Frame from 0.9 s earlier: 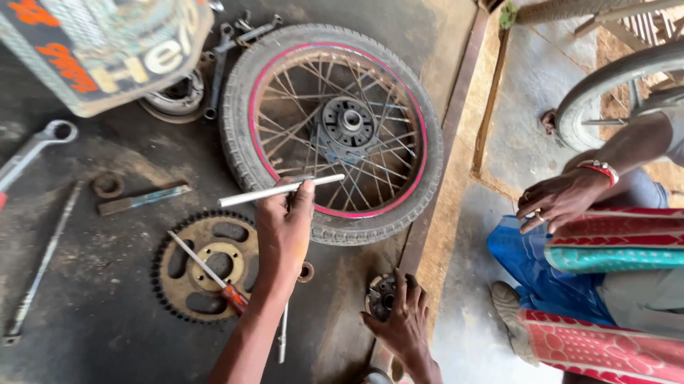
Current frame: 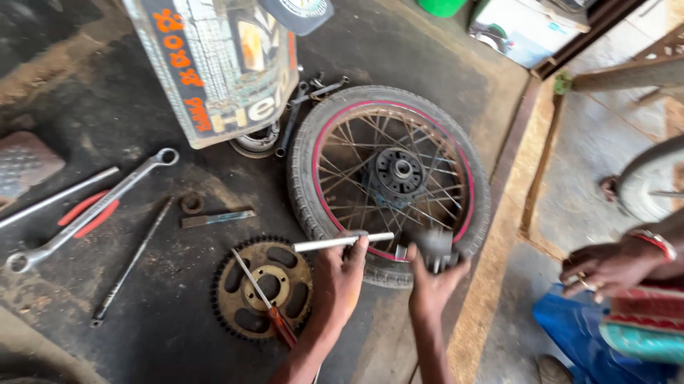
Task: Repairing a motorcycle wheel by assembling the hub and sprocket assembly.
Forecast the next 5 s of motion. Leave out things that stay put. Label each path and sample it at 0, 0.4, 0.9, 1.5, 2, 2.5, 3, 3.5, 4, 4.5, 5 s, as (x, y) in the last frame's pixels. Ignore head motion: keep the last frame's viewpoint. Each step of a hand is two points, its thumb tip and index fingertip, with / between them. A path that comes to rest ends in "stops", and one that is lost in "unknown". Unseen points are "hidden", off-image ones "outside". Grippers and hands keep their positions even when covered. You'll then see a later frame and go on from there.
silver T-handle socket wrench: (344, 242) (300, 261) (305, 254) (297, 251) (290, 241) (314, 248) (342, 256) (378, 318) stops
round metal sprocket carrier hub: (434, 251) (420, 140) (396, 151) (395, 158) stops
small round wheel bearing: (344, 303) (344, 303) (344, 303) (344, 303) (344, 303) (409, 329) (525, 338) (506, 335) (464, 314) (469, 317) (476, 317)
left hand: (362, 238)/(364, 244) (319, 251)/(326, 254) (323, 248)/(326, 249) (315, 245)/(324, 249) (313, 230)/(323, 241) (335, 239)/(339, 257) (360, 253)/(359, 268) (392, 318)/(383, 321) (447, 334)/(451, 294) (462, 328)/(480, 306) (466, 329)/(482, 305)
right hand: (409, 249)/(456, 244) (399, 136)/(449, 136) (390, 176)/(427, 151) (387, 184)/(402, 138) (387, 226)/(413, 202) (411, 324)/(415, 309) (532, 352)/(513, 332) (531, 342)/(508, 321) (473, 318)/(466, 308) (468, 319)/(467, 312) (479, 320)/(476, 314)

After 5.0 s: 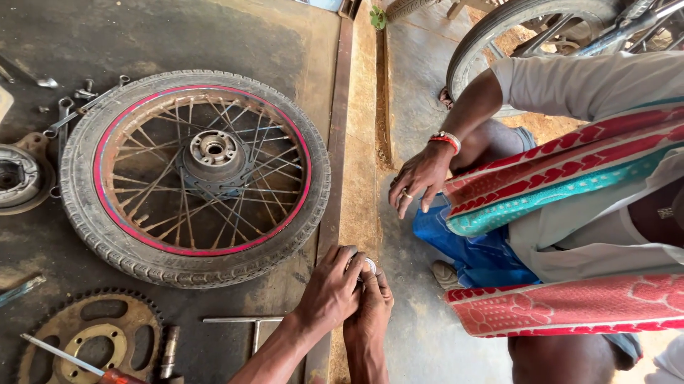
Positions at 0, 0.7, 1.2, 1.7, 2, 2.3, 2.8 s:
small round wheel bearing: (367, 267) (371, 266) (371, 267) (388, 251) (409, 238) (419, 231) (414, 227)
left hand: (358, 283)/(360, 256) (362, 278)/(362, 252) (362, 276)/(362, 254) (323, 310)/(288, 276) (291, 318)/(258, 296) (291, 320)/(257, 299) (269, 309)/(239, 293)
right hand: (368, 269)/(363, 264) (370, 267)/(366, 262) (370, 267)/(365, 261) (397, 252)/(395, 245) (405, 237)/(399, 230) (433, 234)/(410, 231) (427, 243)/(421, 237)

